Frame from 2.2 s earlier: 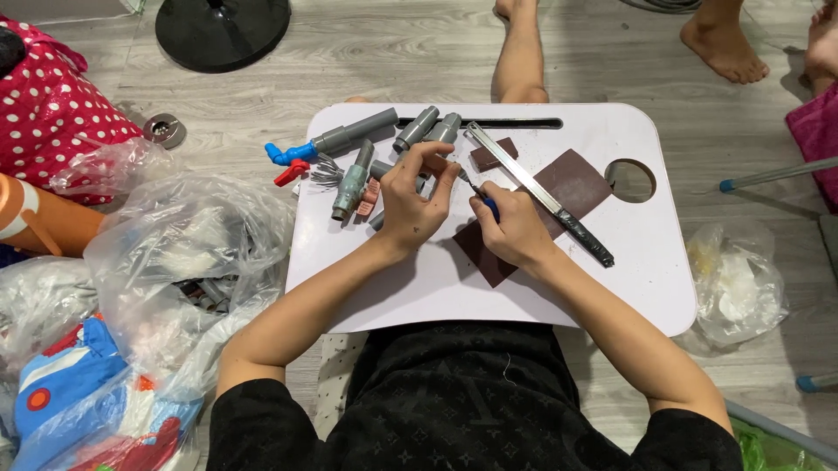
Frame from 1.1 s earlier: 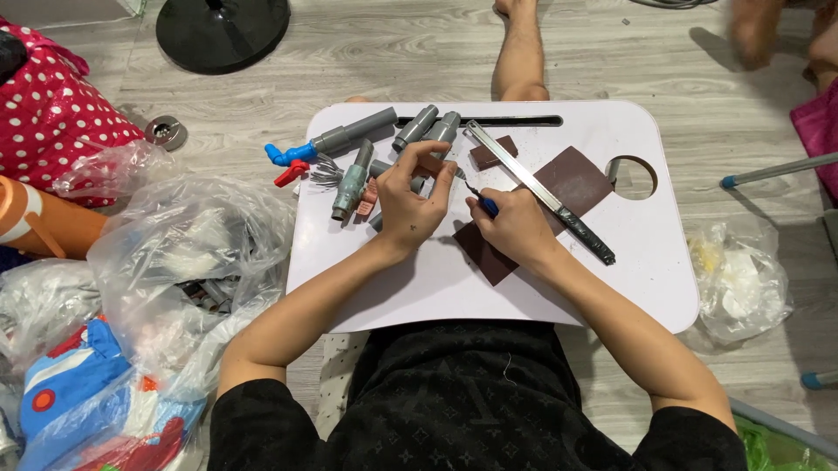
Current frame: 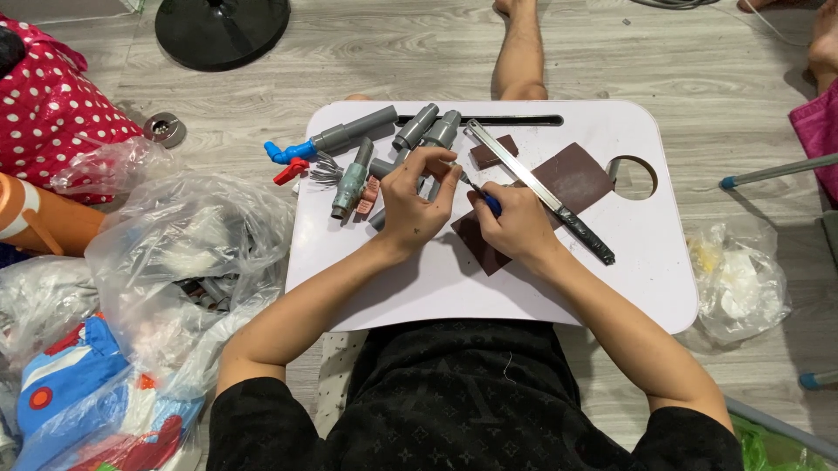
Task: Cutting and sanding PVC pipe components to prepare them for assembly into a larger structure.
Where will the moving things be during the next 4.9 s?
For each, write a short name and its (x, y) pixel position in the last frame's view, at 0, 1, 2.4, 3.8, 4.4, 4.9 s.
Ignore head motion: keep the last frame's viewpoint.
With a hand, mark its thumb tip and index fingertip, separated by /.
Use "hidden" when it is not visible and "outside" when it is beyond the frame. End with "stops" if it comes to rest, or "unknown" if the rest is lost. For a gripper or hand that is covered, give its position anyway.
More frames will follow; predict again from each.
left hand: (458, 164)/(456, 159) (457, 162)/(454, 162) (458, 166)/(459, 166) (456, 171)/(461, 176) (455, 169)/(452, 186) (454, 168)/(443, 187)
right hand: (478, 199)/(480, 206) (468, 196)/(479, 216) (475, 202)/(475, 204) (467, 202)/(474, 219) (468, 198)/(476, 226) (466, 196)/(479, 228)

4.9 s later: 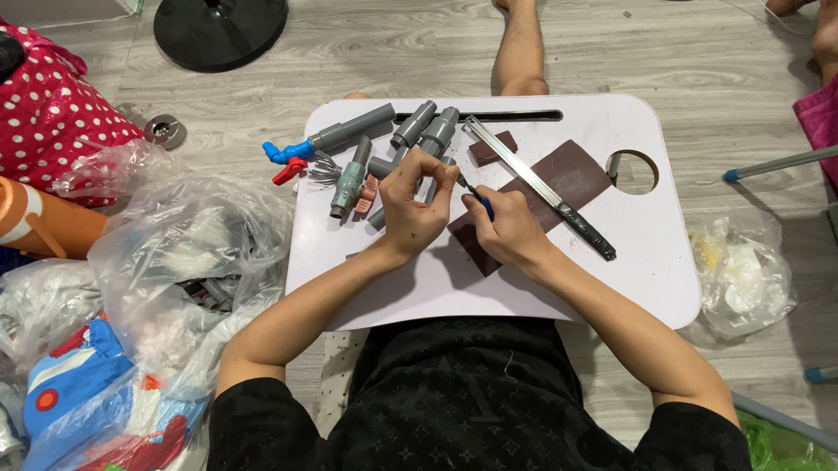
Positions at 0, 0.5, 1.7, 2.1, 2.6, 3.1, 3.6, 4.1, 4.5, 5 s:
left hand: (452, 165)/(442, 184) (460, 162)/(463, 145) (465, 162)/(454, 181) stops
right hand: (466, 193)/(479, 225) (469, 192)/(481, 224) (475, 203)/(477, 210) (475, 200)/(478, 209) (471, 197)/(482, 222) (474, 194)/(479, 212) (474, 197)/(478, 209) (475, 199)/(482, 222) (477, 197)/(482, 218) (474, 192)/(480, 206)

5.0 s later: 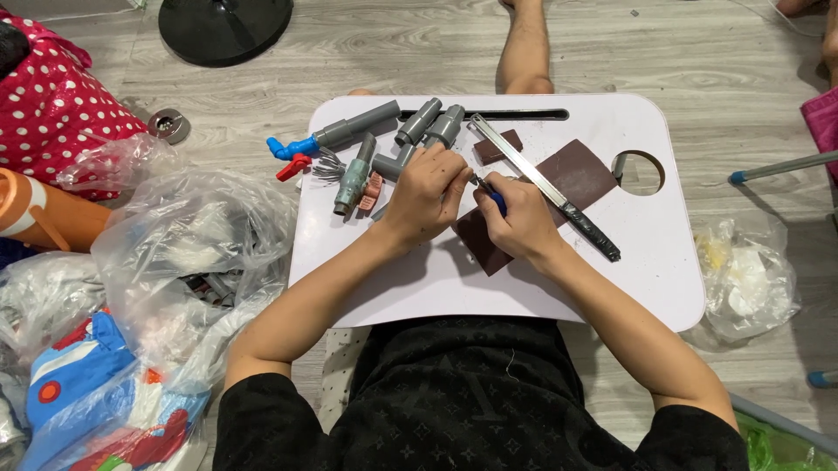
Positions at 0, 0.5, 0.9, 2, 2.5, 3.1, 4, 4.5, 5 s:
left hand: (472, 165)/(462, 184) (472, 165)/(463, 185) (468, 161)/(461, 186) (466, 163)/(460, 188) (469, 161)/(465, 176) (462, 160)/(461, 165) (467, 158)/(470, 155) (455, 149)/(467, 143) (449, 146)/(450, 143)
right hand: (478, 191)/(485, 205) (476, 193)/(485, 210) (478, 189)/(490, 213) (477, 190)/(482, 204) (485, 182)/(489, 192) (489, 200)/(493, 177) (485, 204)/(487, 179) (478, 213)/(475, 192) (491, 204)/(485, 181)

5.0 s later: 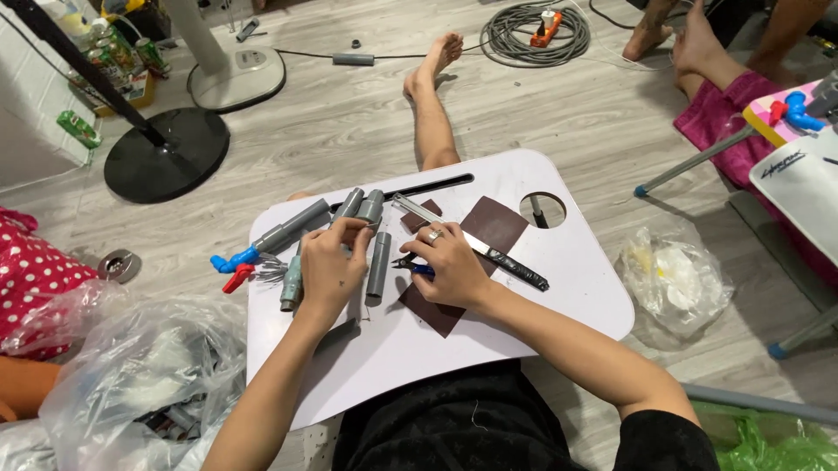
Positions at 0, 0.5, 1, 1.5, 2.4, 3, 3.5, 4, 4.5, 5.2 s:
blue-handled flush cutters: (419, 268) (414, 278) (404, 277) (394, 286) (400, 286) (405, 277) (400, 285) stops
left hand: (365, 230)/(364, 228) (372, 236)/(371, 232) (355, 233)/(366, 219) (371, 241)/(363, 223) (370, 243)/(374, 228) (377, 252)/(394, 229) (397, 261)/(397, 246) (396, 255)/(394, 257) (397, 253)/(394, 254) (402, 258)/(395, 259)
right hand: (415, 269)/(403, 252) (412, 279)/(402, 260) (411, 277)/(398, 254) (413, 284)/(397, 258) (409, 292)/(398, 266) (398, 273)/(395, 243) (404, 257)/(405, 259) (409, 249)/(407, 254) stops

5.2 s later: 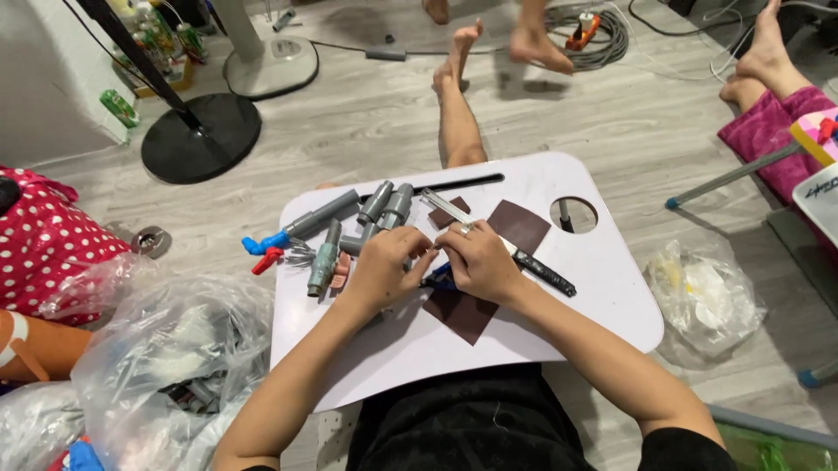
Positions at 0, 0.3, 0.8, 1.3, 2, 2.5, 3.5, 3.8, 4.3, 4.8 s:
left hand: (434, 251)/(427, 252) (434, 252)/(427, 254) (437, 258)/(429, 258) (436, 256)/(428, 255) (428, 244)/(421, 251) (431, 245)/(428, 245) (214, 331)/(230, 328) (300, 392)/(283, 376) (315, 393)/(288, 381) (315, 387)/(288, 367)
right hand: (443, 244)/(440, 251) (443, 248)/(440, 254) (444, 252)/(443, 260) (444, 250)/(440, 255) (437, 245)/(439, 241) (437, 245)/(442, 246) (673, 275)/(671, 285) (646, 329)/(657, 327) (622, 330)/(647, 313) (615, 338)/(647, 318)

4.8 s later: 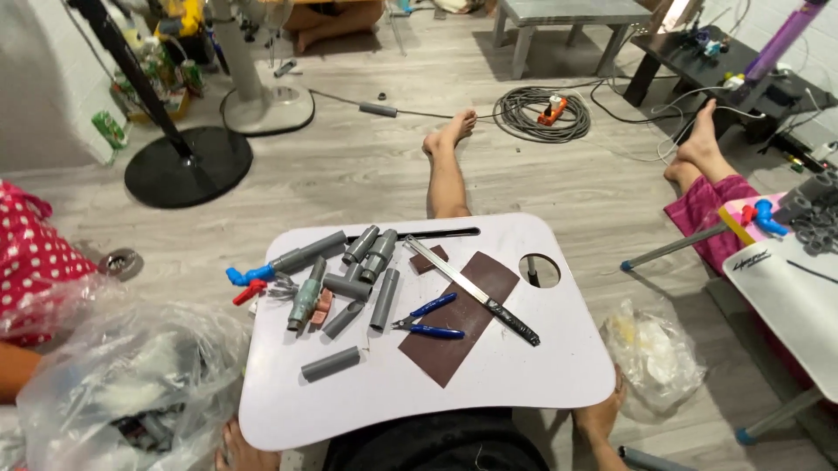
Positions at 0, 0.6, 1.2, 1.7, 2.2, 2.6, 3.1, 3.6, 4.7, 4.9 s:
blue-handled flush cutters: (427, 319) (427, 319) (427, 319) (427, 319) (427, 319) (427, 319) (427, 319) (427, 319) (451, 283) (451, 278)
small thin metal pin: hidden hidden hidden hidden hidden hidden (416, 299) (398, 300) hidden hidden
left hand: (278, 432)/(251, 410) (288, 449)/(254, 426) (281, 450)/(248, 429) (170, 442)/(181, 431) (286, 296)/(292, 284) (402, 298)/(405, 292) (409, 300)/(411, 296) (391, 299)/(395, 296) (380, 280)/(367, 276) (384, 281)/(378, 281)
right hand: (577, 383)/(605, 364) (569, 386)/(592, 367) (569, 381)/(597, 368) (644, 398)/(635, 391) (542, 249)/(533, 243) (429, 292)/(430, 295) (420, 305)/(426, 314) (425, 320)/(434, 309) (470, 295)/(461, 273) (476, 294)/(462, 268)

